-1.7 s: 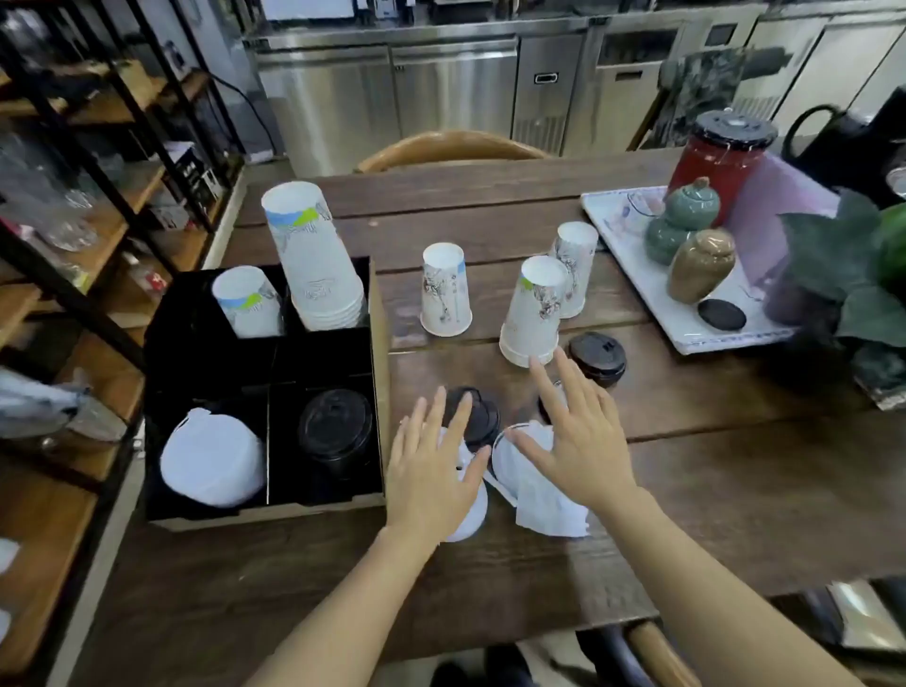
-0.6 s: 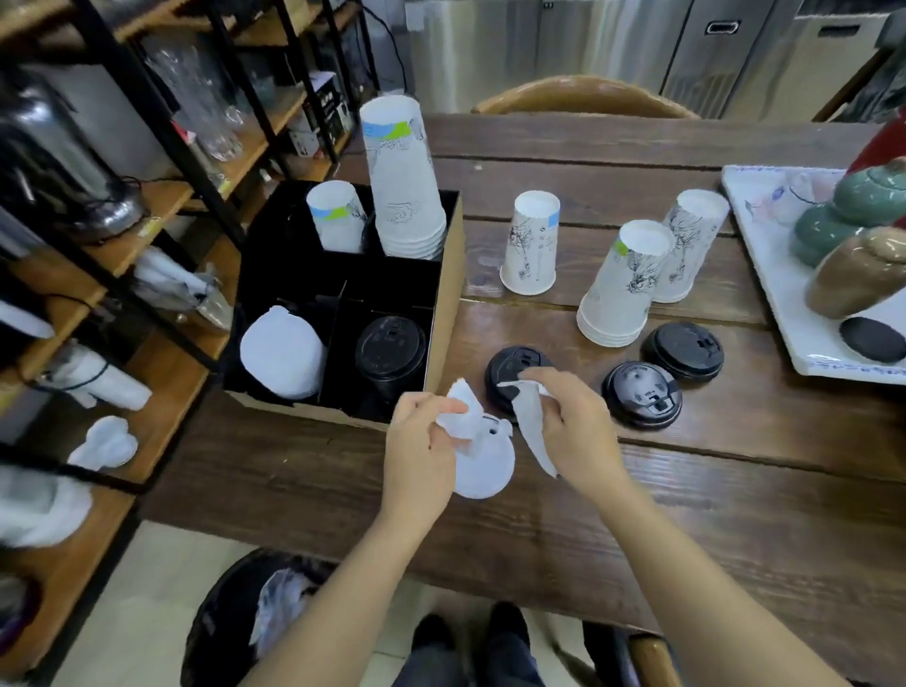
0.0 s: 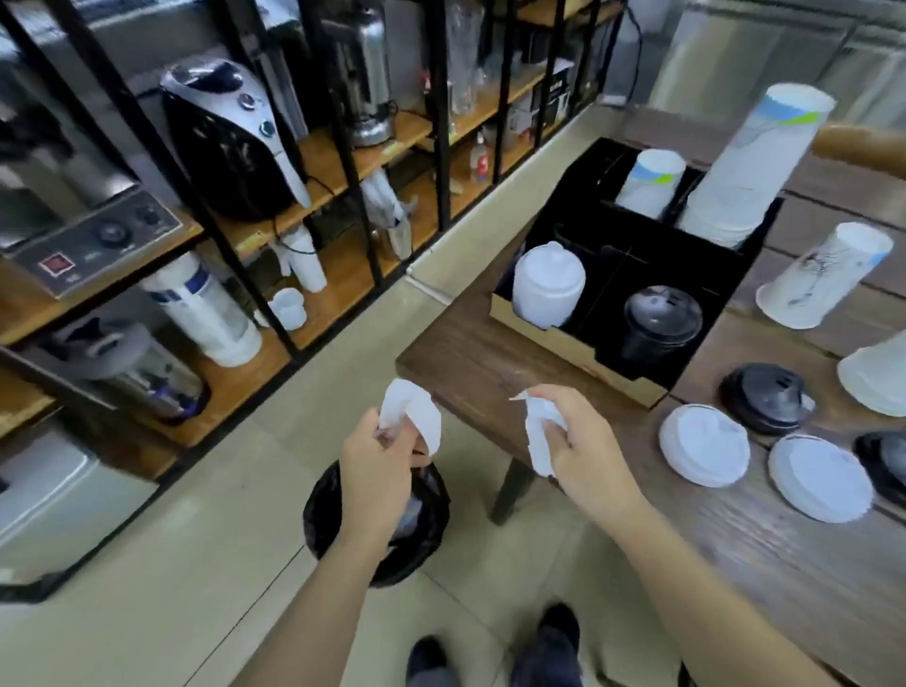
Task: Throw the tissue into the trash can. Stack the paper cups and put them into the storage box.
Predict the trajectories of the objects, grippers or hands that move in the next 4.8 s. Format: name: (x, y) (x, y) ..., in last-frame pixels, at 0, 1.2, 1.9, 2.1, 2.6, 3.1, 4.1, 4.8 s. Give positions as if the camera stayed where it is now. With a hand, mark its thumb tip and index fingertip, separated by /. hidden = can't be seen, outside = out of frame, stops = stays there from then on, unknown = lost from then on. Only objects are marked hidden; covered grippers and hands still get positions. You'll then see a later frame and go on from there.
printed white paper cup: (878, 374) (878, 374) (878, 374) (878, 374) (878, 374) (878, 374) outside outside
left hand: (409, 416)/(409, 433) (353, 520)/(334, 498) (318, 355)/(283, 308) (432, 309)/(402, 251) (890, 278)/(852, 208) outside outside outside
right hand: (551, 423)/(517, 396) (368, 519)/(368, 471) (338, 359)/(362, 266) (475, 307)/(519, 211) outside outside outside outside

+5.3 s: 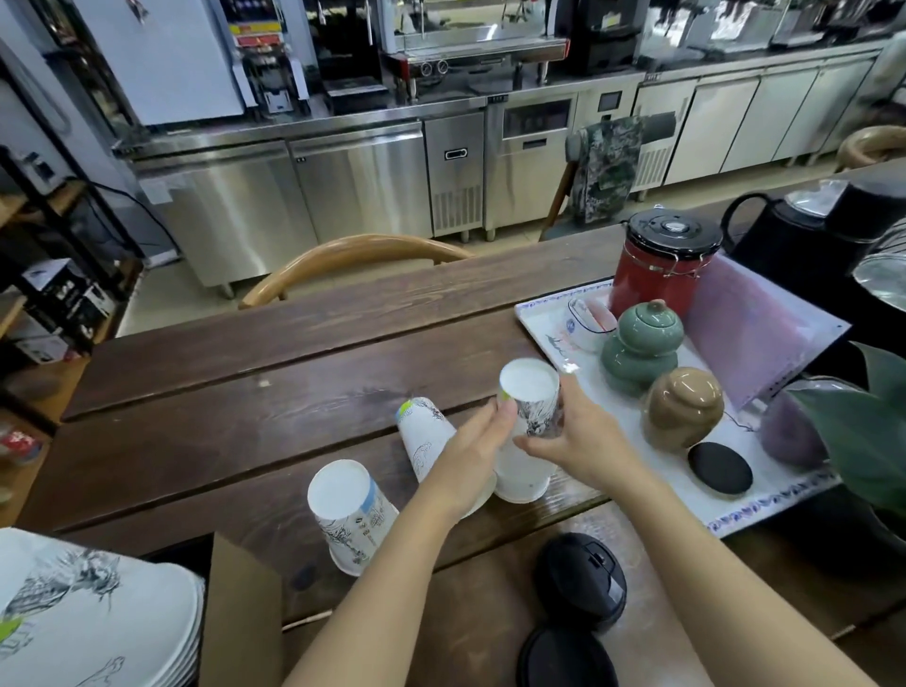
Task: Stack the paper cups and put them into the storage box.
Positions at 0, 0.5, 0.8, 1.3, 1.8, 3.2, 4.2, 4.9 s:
printed white paper cup: (432, 442) (446, 462) (440, 458) (430, 431) (529, 352) (328, 422) (350, 432) outside
printed white paper cup with blue band: (354, 516) (354, 516) (354, 516) (354, 516) (354, 516) (354, 516) (345, 543) outside
left hand: (527, 397)/(536, 400) (453, 411)/(423, 400) (460, 439)/(401, 444) (461, 443)/(407, 422) (553, 413)/(505, 341) (359, 495)/(315, 431) (283, 454)/(329, 445) unknown
right hand: (513, 441)/(538, 392) (531, 428)/(556, 369) (522, 442)/(521, 437) (443, 472)/(450, 448) (523, 419)/(542, 363) (340, 523)/(321, 452) (320, 551)/(329, 442) unknown

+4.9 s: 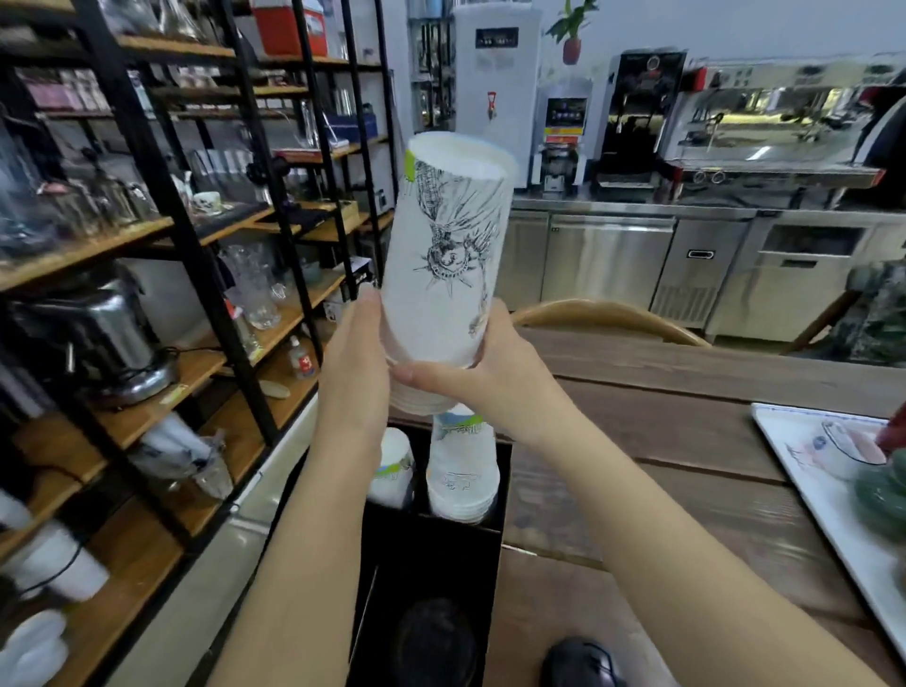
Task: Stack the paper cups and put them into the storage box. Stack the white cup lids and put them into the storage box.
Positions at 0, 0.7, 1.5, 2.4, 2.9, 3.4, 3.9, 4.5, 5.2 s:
printed white paper cup: (444, 255) (365, 382) (366, 419) (379, 440) (381, 449) stops
left hand: (370, 284)/(416, 287) (341, 380)/(355, 401) (376, 432)/(354, 399) (380, 454)/(345, 416) outside outside outside outside outside
right hand: (395, 375)/(447, 305) (353, 449)/(397, 423) (379, 453)/(386, 394) (392, 473)/(393, 411) outside outside outside outside outside

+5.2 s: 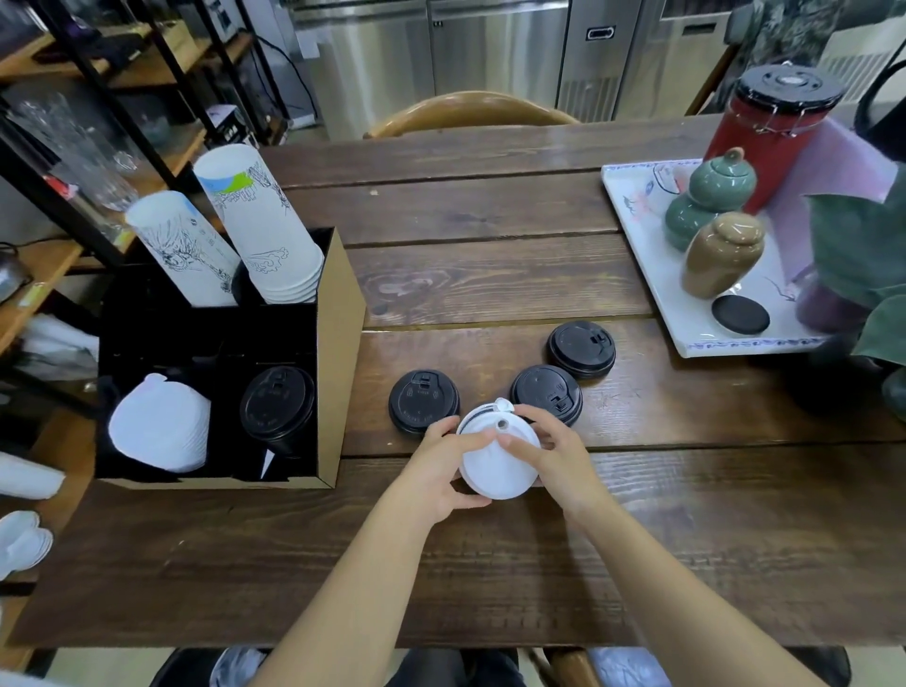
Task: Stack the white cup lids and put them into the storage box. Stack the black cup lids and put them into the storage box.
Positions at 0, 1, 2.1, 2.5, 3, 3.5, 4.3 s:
white cup lid: (498, 452) (246, 391) (164, 401) (169, 401) (162, 414) stops
black cup lid: (423, 402) (423, 402) (423, 402) (423, 402) (423, 402) (429, 398) (615, 383)
left hand: (502, 436)/(477, 422) (193, 397)/(205, 388) (98, 412)/(85, 411) (96, 413)/(102, 410) (331, 369)/(341, 343) (403, 402)/(395, 380) (532, 400)/(553, 347)
right hand: (498, 433)/(504, 407) (218, 385)/(252, 344) (147, 384)/(178, 384) (146, 384)/(183, 359) (365, 325)/(375, 320) (420, 408)/(447, 383) (618, 380)/(645, 362)

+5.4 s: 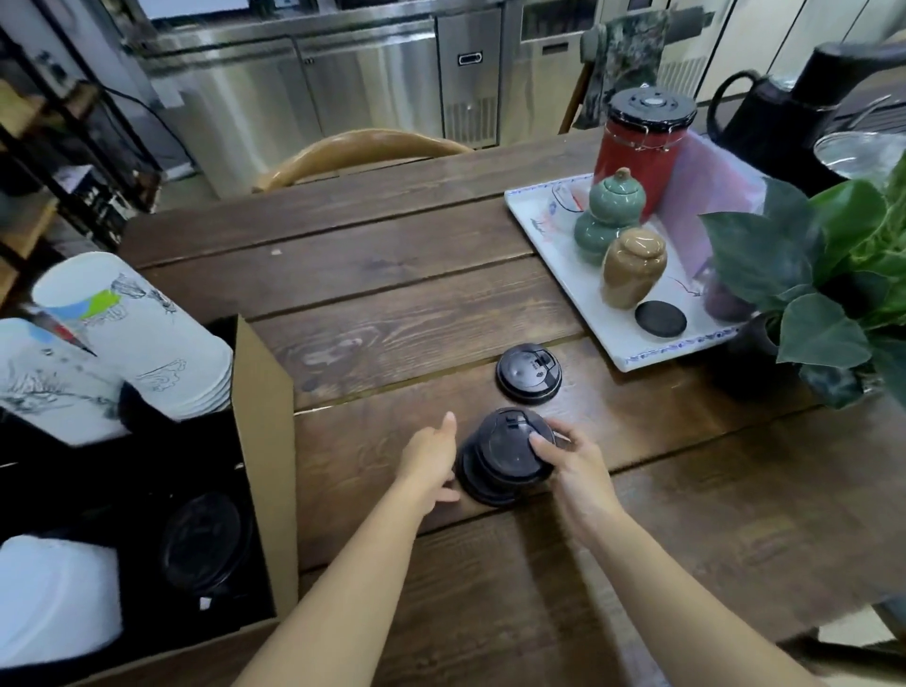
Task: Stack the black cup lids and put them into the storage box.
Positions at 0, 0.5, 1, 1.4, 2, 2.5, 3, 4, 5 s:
black cup lid: (514, 445) (503, 461) (504, 467) (502, 484) (502, 484) (502, 484) hidden hidden hidden
black cup lid: (528, 373) (528, 373) (528, 373) (522, 377) (513, 354) (505, 442) (499, 459) (490, 465) (171, 519)
left hand: (448, 413)/(443, 432) (488, 433)/(473, 444) (481, 423)/(457, 426) (511, 355)/(491, 341) (495, 349)/(485, 347) (491, 464)/(473, 456) (485, 446)/(463, 446) (490, 474)/(463, 448) (123, 540)/(124, 522)
right hand: (529, 436)/(533, 419) (513, 448)/(517, 445) (522, 393)/(570, 382) (527, 378)/(553, 370) (524, 349)/(528, 324) (518, 437)/(510, 404) (512, 441)/(506, 414) (483, 461)/(502, 433) (168, 514)/(209, 478)

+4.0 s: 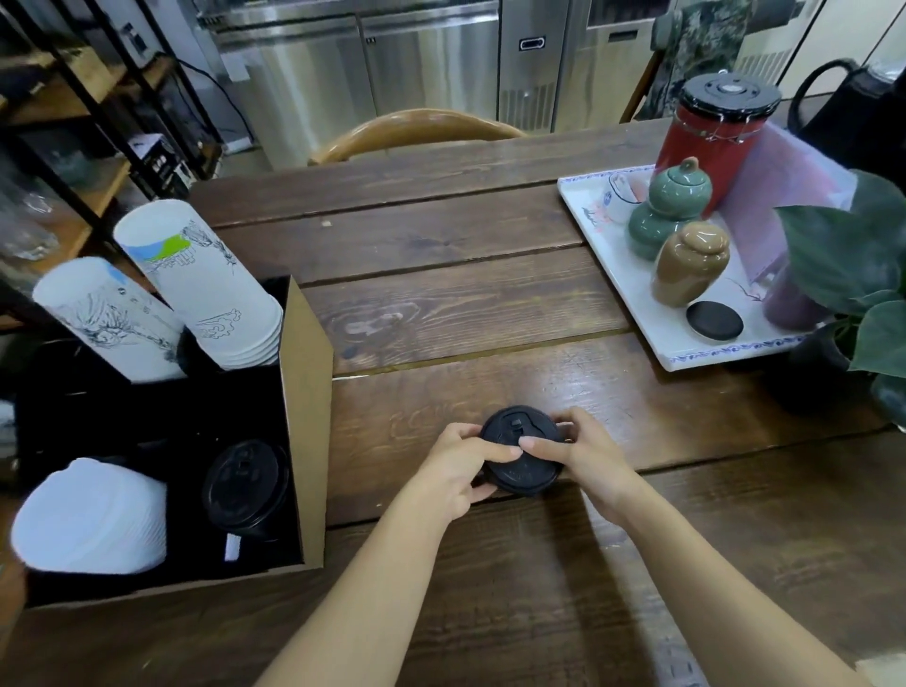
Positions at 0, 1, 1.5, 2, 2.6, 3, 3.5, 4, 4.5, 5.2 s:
black cup lid: (521, 449) (203, 463) (205, 473) (214, 481) (216, 484) stops
left hand: (522, 456)/(495, 428) (174, 470)/(175, 455) (179, 477)/(185, 463) (195, 472)/(197, 460) (138, 345)/(123, 304) (183, 308)/(156, 254) outside outside/(32, 289) (167, 424)/(170, 422) (211, 443)/(234, 445)
right hand: (515, 442)/(536, 418) (216, 451)/(254, 424) (221, 456)/(253, 452) (230, 461)/(246, 415) (247, 343)/(258, 284) (218, 345)/(180, 258) (171, 361)/(151, 334) (132, 378)/(103, 304) (209, 408)/(214, 394) (238, 450)/(278, 439)

